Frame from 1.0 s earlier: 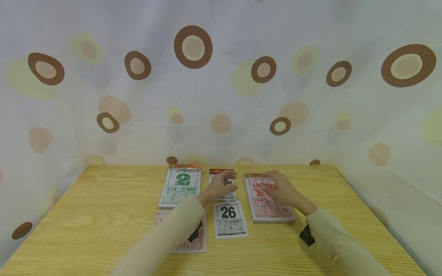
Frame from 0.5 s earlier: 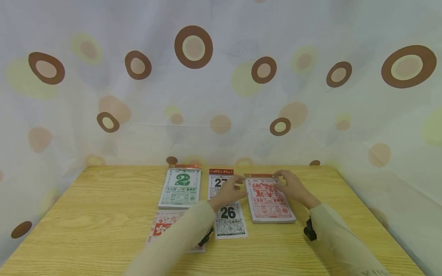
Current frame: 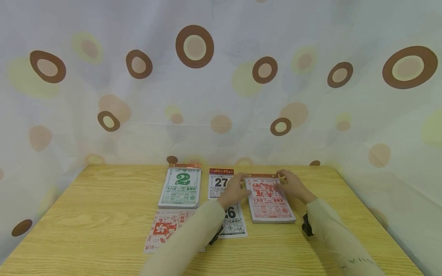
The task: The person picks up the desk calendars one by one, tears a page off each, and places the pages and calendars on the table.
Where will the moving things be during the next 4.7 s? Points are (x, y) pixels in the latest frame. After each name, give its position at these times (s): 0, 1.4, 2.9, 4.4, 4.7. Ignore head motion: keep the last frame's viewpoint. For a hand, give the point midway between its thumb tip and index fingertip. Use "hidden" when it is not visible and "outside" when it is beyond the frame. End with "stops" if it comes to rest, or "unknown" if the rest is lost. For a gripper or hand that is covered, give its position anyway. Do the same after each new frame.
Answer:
red-print tear-off calendar: (269, 199) (268, 198) (271, 193) (261, 177) (253, 177)
thin calendar page with red picture: (269, 200) (269, 199) (272, 195) (261, 180) (253, 180)
left hand: (253, 181) (253, 182) (257, 166) (250, 150) (244, 150)
right hand: (278, 176) (277, 173) (284, 162) (279, 150) (273, 151)

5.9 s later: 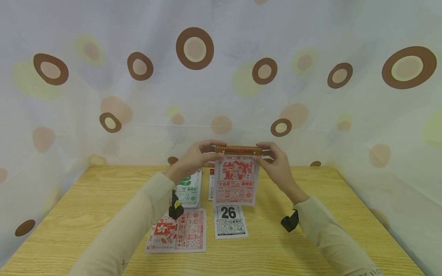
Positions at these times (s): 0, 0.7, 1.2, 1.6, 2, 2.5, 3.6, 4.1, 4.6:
left hand: (230, 150) (224, 148) (223, 147) (221, 146) stops
right hand: (259, 151) (265, 152) (253, 167) (240, 182) (231, 190) (227, 191) stops

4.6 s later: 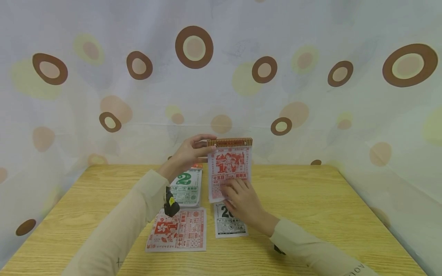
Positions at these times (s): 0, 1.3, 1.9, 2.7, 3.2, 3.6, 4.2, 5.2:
thin calendar page with red picture: (230, 172) (230, 171) (232, 169) (239, 166) (240, 167) (240, 167) (242, 167) (246, 168)
right hand: (228, 192) (242, 182) (250, 172) (262, 165) (263, 166) (263, 166) (266, 165) (270, 164)

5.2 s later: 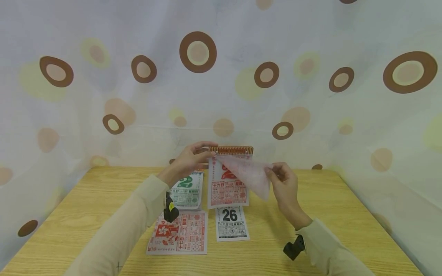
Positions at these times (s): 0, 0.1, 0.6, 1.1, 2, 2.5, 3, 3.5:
red-print tear-off calendar: (229, 178) (228, 176) (225, 179) (226, 179) (224, 179) (221, 178) (220, 181) (219, 182)
thin calendar page with red picture: (248, 172) (250, 169) (254, 169) (256, 169) (261, 166) (264, 164) (266, 162) (273, 160)
left hand: (221, 149) (219, 148) (217, 150) (218, 150) (216, 151) (213, 150) stops
right hand: (272, 167) (275, 167) (280, 166) (282, 164) (288, 162) (294, 161) (296, 160) (302, 161)

